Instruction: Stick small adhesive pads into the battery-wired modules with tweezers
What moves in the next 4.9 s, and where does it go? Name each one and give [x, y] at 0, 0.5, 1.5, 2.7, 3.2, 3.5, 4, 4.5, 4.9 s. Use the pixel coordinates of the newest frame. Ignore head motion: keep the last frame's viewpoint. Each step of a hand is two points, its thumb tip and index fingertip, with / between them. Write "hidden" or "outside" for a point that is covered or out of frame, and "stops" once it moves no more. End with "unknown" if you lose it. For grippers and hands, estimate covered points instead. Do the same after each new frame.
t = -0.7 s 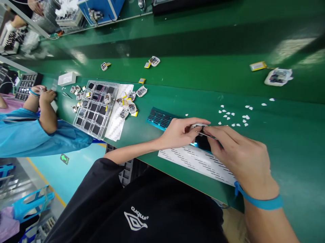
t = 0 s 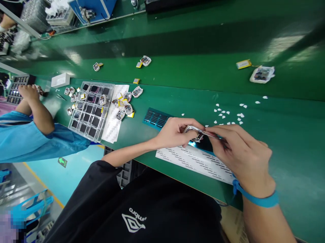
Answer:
metal tweezers: [212, 135] [213, 130] [210, 138] [230, 129] [275, 175] [306, 206] [301, 206] [316, 207] [281, 174]
white module with wired yellow battery: [194, 133] [196, 135] [197, 135] [200, 135] [208, 160] [212, 174] [211, 174] [215, 169] [211, 153]
left hand: [198, 133]/[202, 133] [198, 132]/[203, 134] [197, 132]/[199, 130] [210, 138]/[205, 131] [215, 178]/[217, 173] [211, 175]/[213, 170] [211, 173]/[215, 169] [216, 169]/[224, 169] [214, 162]/[227, 149]
right hand: [209, 132]/[204, 129] [224, 128]/[213, 120] [215, 134]/[200, 123] [207, 130]/[206, 134] unknown

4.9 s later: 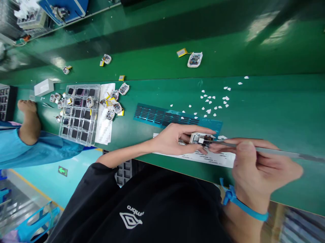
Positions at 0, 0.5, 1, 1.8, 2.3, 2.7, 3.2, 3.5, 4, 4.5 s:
metal tweezers: [264, 150] [257, 146] [256, 146] [264, 150] [240, 148] [238, 151] [239, 146] [241, 147] [270, 121] [253, 135]
white module with wired yellow battery: [201, 140] [201, 139] [200, 140] [198, 127] [199, 134] [199, 140] [198, 140] [199, 140] [176, 97] [158, 89]
blue film sheet with black adhesive strips: [177, 120] [177, 120] [177, 120] [177, 120] [178, 119] [179, 120] [178, 123] [178, 122] [171, 124] [171, 124]
left hand: [204, 148]/[215, 134] [200, 147]/[213, 132] [199, 147]/[212, 132] [188, 129]/[202, 122] [191, 133]/[197, 131] [192, 138]/[199, 137] [192, 137]/[197, 139] [195, 137]/[200, 137] [176, 104]/[184, 99] [159, 94]/[165, 94]
right hand: [233, 140]/[222, 146] [222, 136]/[215, 139] [222, 136]/[216, 142] [235, 139]/[226, 134] [218, 142]/[212, 138] [219, 143]/[210, 138] [221, 140]/[210, 134] [224, 140]/[211, 134] [235, 108]/[233, 97] [224, 114]/[229, 108]

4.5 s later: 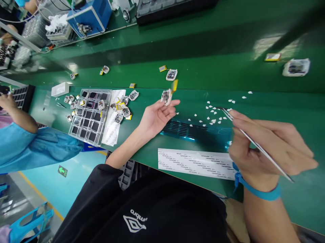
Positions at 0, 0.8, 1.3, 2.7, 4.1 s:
metal tweezers: [256, 144] [211, 146] [209, 148] [217, 144] [241, 144]
white module with wired yellow battery: [167, 97] [178, 109] [183, 113] [175, 101] [171, 76]
white module with wired yellow battery: [172, 75] [172, 75] [172, 75] [172, 75] [147, 77]
left hand: [168, 102]/[173, 102] [189, 110]/[173, 117] [193, 116]/[175, 120] [178, 103]/[176, 94] [143, 85]/[152, 74]
right hand: [229, 124]/[234, 118] [203, 134]/[196, 127] [200, 138]/[185, 132] [202, 132]/[201, 126] [219, 129]/[232, 126]

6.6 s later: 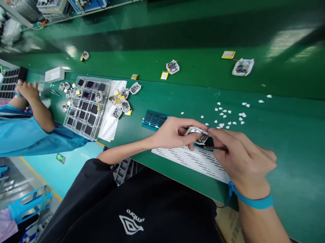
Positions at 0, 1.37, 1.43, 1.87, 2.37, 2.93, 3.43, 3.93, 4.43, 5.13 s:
metal tweezers: [216, 148] [209, 143] [211, 141] [237, 141] [285, 191] [282, 184] [305, 187] [270, 171] [266, 168] [261, 168]
white module with wired yellow battery: [198, 135] [191, 135] [191, 136] [196, 138] [209, 168] [208, 166] [208, 166] [211, 150] stops
left hand: [202, 136]/[209, 133] [199, 136]/[197, 135] [199, 137]/[196, 137] [204, 140]/[205, 136] [198, 163]/[206, 168] [199, 160]/[213, 161] [203, 163]/[214, 164] [212, 158]/[223, 145] [209, 158]/[220, 142] [206, 152]/[218, 145]
right hand: [224, 134]/[209, 131] [207, 139]/[200, 128] [207, 138]/[200, 130] [207, 134]/[208, 135] [284, 181]/[253, 188] [263, 171]/[250, 170] [299, 180]/[280, 185] [246, 158]/[227, 159] [243, 155]/[228, 159] [237, 156]/[222, 156]

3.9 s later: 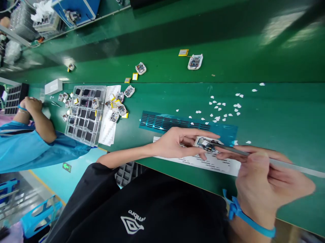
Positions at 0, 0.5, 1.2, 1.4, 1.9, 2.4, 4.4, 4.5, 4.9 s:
metal tweezers: [269, 160] [265, 158] [260, 158] [256, 161] [271, 164] [261, 165] [211, 159] [212, 159] [222, 154]
white module with wired yellow battery: [207, 144] [206, 142] [207, 145] [203, 145] [212, 144] [209, 153] [166, 114] [166, 114] [171, 110]
blue film sheet with black adhesive strips: [187, 126] [187, 126] [187, 126] [187, 126] [187, 126] [186, 126] [176, 129] stops
left hand: [209, 153]/[220, 138] [206, 153]/[217, 136] [204, 147]/[216, 139] [199, 146]/[213, 141] [204, 144]/[204, 141] [204, 150]/[207, 147] [188, 114]/[171, 121] [190, 115]/[172, 121] [193, 114]/[181, 113]
right hand: [244, 149]/[226, 153] [241, 147]/[226, 152] [235, 148]/[221, 150] [234, 154]/[224, 148] [247, 158]/[233, 153] [246, 158]/[232, 153] [204, 155]/[198, 142] [205, 157]/[201, 144] [206, 137]/[198, 129]

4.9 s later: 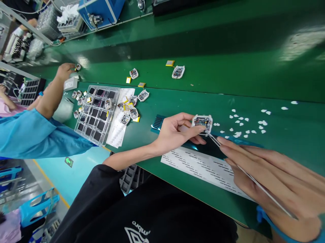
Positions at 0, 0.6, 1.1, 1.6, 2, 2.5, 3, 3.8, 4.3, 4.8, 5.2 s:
metal tweezers: [251, 177] [253, 176] [245, 176] [243, 171] [250, 147] [228, 152] [216, 142] [234, 150] [232, 154] [225, 149] [216, 157]
white module with wired yellow battery: [202, 124] [205, 124] [177, 79] stops
white module with wired yellow battery: [178, 72] [178, 72] [169, 71] [161, 76] [223, 142] [207, 140] [197, 142] [203, 140] [209, 149] [208, 146] [206, 146]
left hand: [218, 129]/[200, 124] [210, 129]/[196, 119] [164, 79]/[176, 65] [163, 79]/[161, 75] [225, 139]/[223, 128] [209, 135]/[218, 130] [203, 141]/[215, 135] [205, 138]/[211, 136] [217, 149]/[220, 148] [208, 144]/[212, 137] [204, 145]/[204, 137]
right hand: [227, 154]/[228, 146] [228, 149]/[244, 149] [225, 151]/[230, 156] [233, 151]/[224, 149] [234, 140]/[239, 131] [219, 140]/[216, 136] [216, 141]/[207, 139] [222, 147]/[212, 143] [231, 142]/[218, 140] [224, 140]/[223, 126] [227, 147]/[215, 139]

